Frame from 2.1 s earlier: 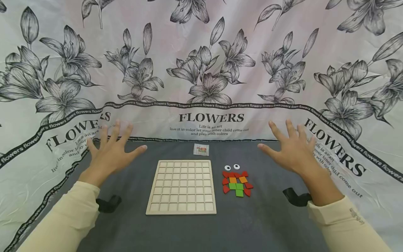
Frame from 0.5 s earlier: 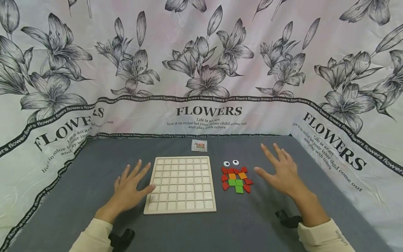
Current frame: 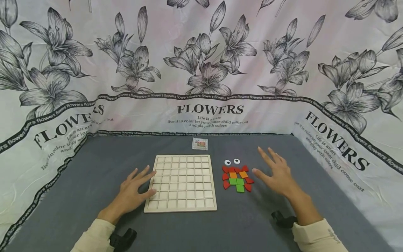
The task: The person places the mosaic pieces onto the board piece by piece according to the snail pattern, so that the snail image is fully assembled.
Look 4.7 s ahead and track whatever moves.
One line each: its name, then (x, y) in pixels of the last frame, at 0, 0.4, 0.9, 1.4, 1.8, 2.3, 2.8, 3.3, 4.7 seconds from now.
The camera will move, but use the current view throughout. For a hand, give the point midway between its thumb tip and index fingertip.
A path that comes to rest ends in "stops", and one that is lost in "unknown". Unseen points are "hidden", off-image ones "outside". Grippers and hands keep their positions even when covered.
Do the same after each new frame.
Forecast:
red quarter-circle tile: (249, 181) (249, 181) (249, 181) (249, 181) (249, 181) (249, 182) (249, 169) (233, 160) (199, 167)
right hand: (259, 159) (256, 161) (254, 168) (251, 180) (251, 182) (251, 182) (249, 172) (235, 162) (201, 167)

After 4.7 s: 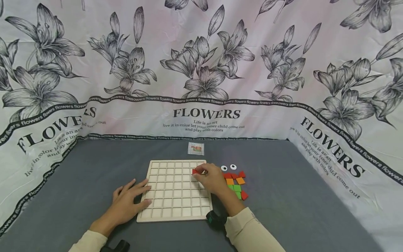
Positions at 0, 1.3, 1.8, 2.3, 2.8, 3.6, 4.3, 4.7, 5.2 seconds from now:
red quarter-circle tile: (244, 195) (244, 195) (244, 195) (244, 195) (244, 195) (244, 194) (247, 193) (247, 190) (234, 177)
right hand: (197, 173) (199, 171) (217, 165) (237, 174) (241, 185) (244, 192) (246, 193) (245, 190) (232, 179)

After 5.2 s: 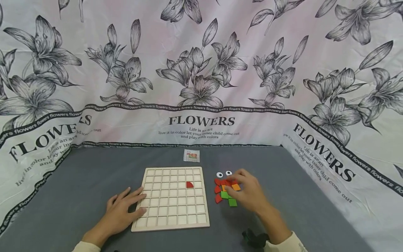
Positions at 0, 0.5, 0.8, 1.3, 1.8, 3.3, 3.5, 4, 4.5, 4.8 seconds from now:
red quarter-circle tile: (229, 182) (206, 177) (195, 179) (191, 184) (190, 189) stops
right hand: (228, 184) (205, 178) (196, 179) (191, 184) (190, 188) (194, 181) (199, 175) (221, 166) (236, 173) (236, 180)

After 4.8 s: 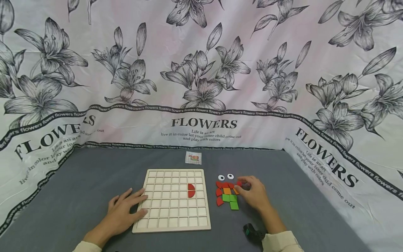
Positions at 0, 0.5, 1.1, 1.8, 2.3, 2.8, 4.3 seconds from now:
orange square tile: (237, 190) (239, 190) (241, 190) (239, 182) (231, 172) (214, 167) (183, 185)
right hand: (238, 182) (238, 187) (242, 188) (242, 182) (233, 173) (216, 168) (186, 180)

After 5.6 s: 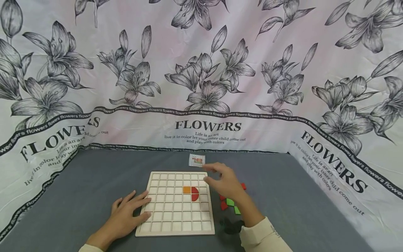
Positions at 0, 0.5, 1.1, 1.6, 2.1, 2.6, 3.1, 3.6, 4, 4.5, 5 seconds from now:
orange square tile: (231, 195) (231, 195) (231, 195) (231, 195) (231, 195) (232, 193) (227, 188) (217, 184) (199, 183) (185, 186) (185, 191)
right hand: (207, 173) (228, 175) (235, 191) (235, 195) (234, 195) (235, 193) (230, 190) (221, 186) (203, 184) (189, 186) (189, 191)

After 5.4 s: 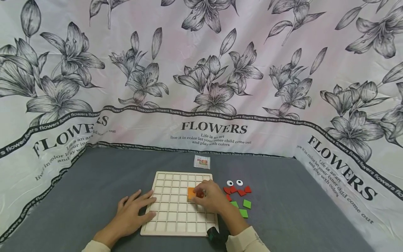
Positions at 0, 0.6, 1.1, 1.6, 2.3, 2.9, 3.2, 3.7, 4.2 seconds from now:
right hand: (197, 195) (196, 197) (196, 199) (199, 189) (228, 176) (248, 178) (250, 184) (250, 188) (251, 184)

